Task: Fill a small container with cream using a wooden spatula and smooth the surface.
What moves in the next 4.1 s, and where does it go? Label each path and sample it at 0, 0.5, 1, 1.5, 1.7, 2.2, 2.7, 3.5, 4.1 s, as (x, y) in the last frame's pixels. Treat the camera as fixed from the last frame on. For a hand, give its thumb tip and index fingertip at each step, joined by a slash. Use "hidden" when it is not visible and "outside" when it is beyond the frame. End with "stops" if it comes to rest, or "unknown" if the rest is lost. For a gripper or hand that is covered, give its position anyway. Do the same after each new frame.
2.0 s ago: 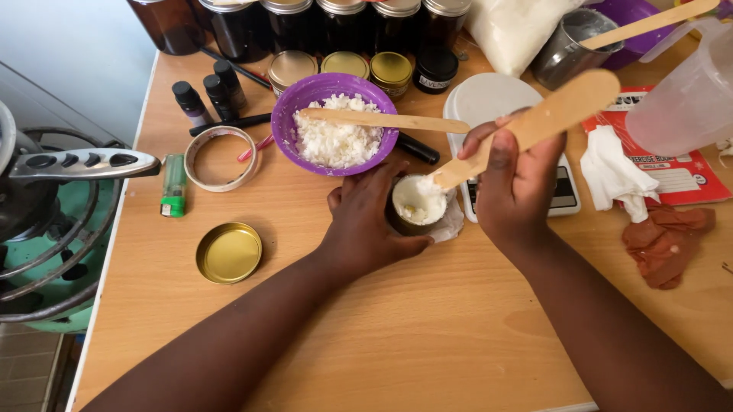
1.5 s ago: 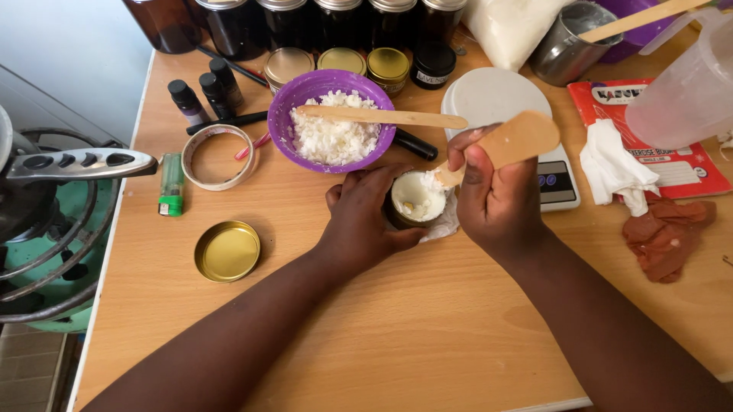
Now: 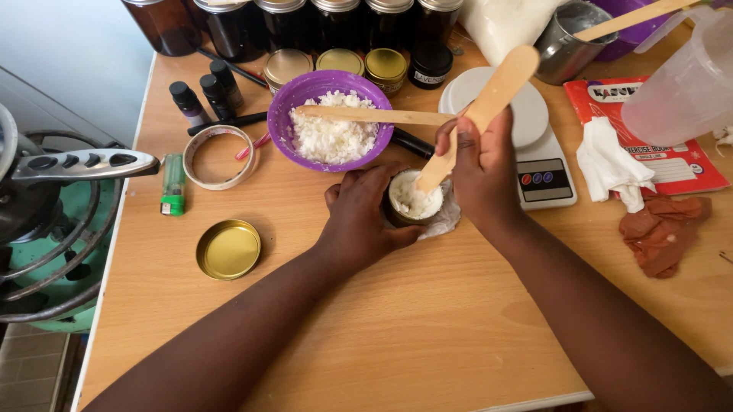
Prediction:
wooden spatula: (478, 118) (509, 122) (483, 145) (476, 123) (478, 119) (479, 117) (513, 128) (482, 116) (504, 135)
right hand: (466, 119)/(466, 103) (481, 130)/(479, 119) (453, 148)/(448, 141) (457, 130)/(451, 126) (461, 124)/(456, 123) (466, 121)/(462, 118) (485, 136)/(478, 129) (471, 122)/(462, 120) (469, 141)/(469, 124)

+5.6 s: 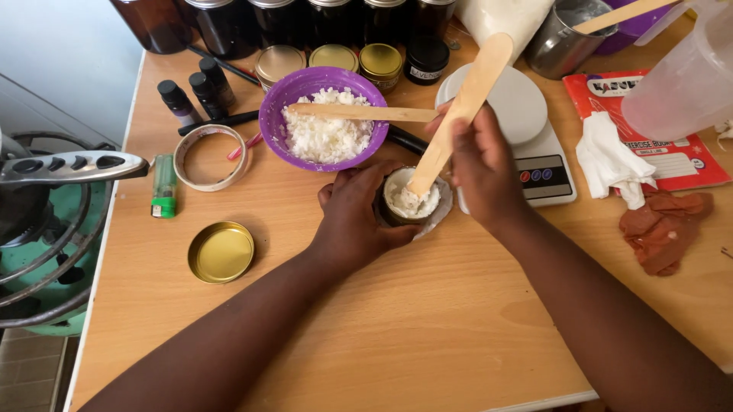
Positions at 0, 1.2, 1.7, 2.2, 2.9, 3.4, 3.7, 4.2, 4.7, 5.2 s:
wooden spatula: (460, 114) (491, 133) (497, 132) (487, 140) (491, 141) (491, 141) (491, 141) (499, 123) (501, 116) (497, 108)
left hand: (419, 232)/(401, 167) (417, 234)/(405, 169) (419, 234)/(403, 168) (418, 235)/(403, 168) (418, 234)/(407, 172) (417, 234)/(403, 169) (424, 240)/(401, 164) (426, 228)/(411, 168) (424, 227)/(399, 162) (425, 223)/(389, 155)
right hand: (462, 121)/(444, 115) (585, 73)/(538, 61) (568, 83)/(531, 80) (548, 84)/(523, 91) (626, 77)/(559, 55) (651, 55)/(636, 54) (586, 62)/(576, 73) (482, 149)/(472, 142) (435, 186)/(431, 192) (440, 180)/(427, 184)

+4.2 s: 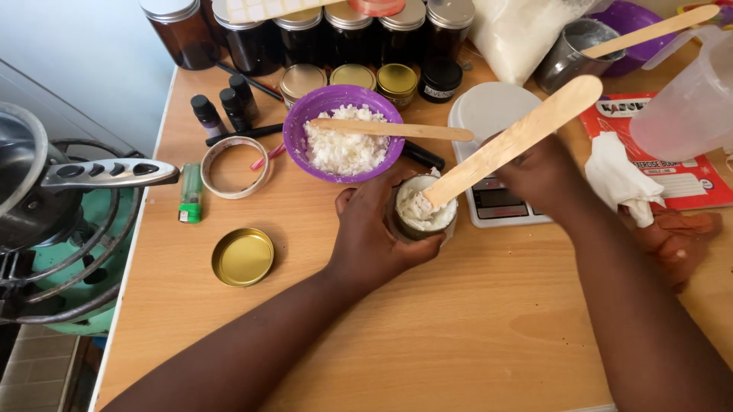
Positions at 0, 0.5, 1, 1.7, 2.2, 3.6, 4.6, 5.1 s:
wooden spatula: (512, 141) (514, 134) (510, 127) (500, 97) (489, 93) (515, 178) (525, 237) (525, 237)
small round tin of white cream: (425, 207) (424, 204) (421, 201) (412, 193) (409, 190) (425, 216) (428, 226) (428, 226)
small white tissue: (450, 227) (456, 221) (457, 221) (446, 230) (455, 222) (476, 134) (431, 198) (416, 188)
left hand: (441, 239)/(428, 181) (438, 237)/(416, 175) (439, 234)/(406, 168) (432, 221)/(389, 161) (430, 215)/(387, 158) (439, 246)/(417, 183) (431, 197)/(425, 182) (400, 181)/(402, 163)
right hand: (493, 164)/(484, 157) (448, 199)/(443, 204) (453, 193)/(440, 196) (434, 210)/(421, 203) (439, 207)/(424, 197) (506, 121)/(483, 131) (439, 193)/(437, 177) (439, 191)/(433, 183)

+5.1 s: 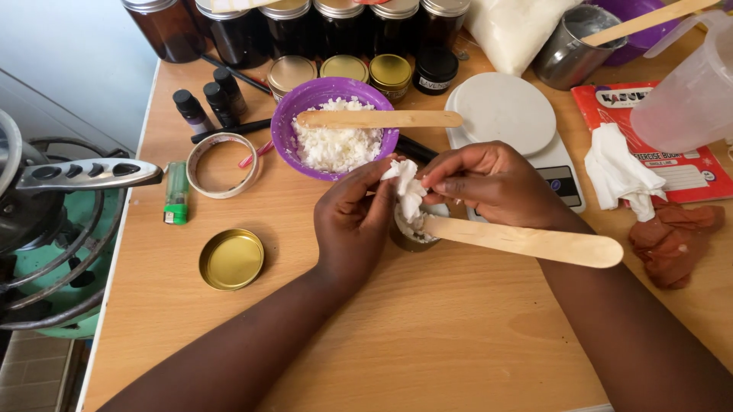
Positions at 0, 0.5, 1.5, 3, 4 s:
small white tissue: (408, 188) (423, 207) (417, 190) (378, 234) hidden
left hand: (392, 179)/(394, 160) (428, 199)/(424, 179) (433, 195)/(419, 167) (369, 240)/(379, 214) (364, 211)/(374, 215)
right hand: (433, 188)/(427, 181) (431, 199)/(418, 197) (416, 174)/(422, 168) (454, 164)/(446, 146) (450, 159)/(440, 148)

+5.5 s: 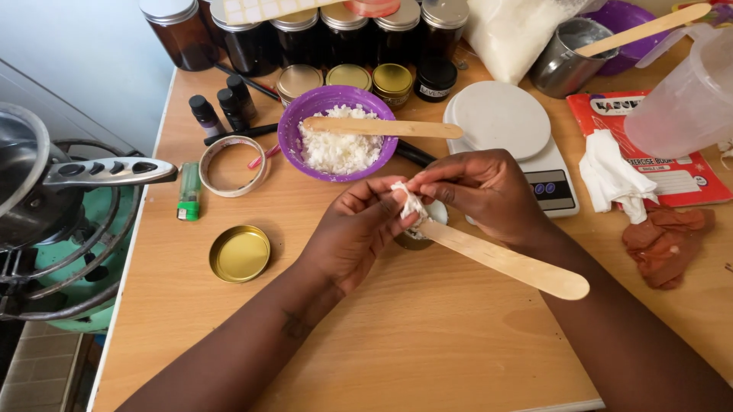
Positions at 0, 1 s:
left hand: (402, 192)/(405, 180) (413, 213)/(372, 181)
right hand: (423, 192)/(418, 177) (418, 210)/(410, 205)

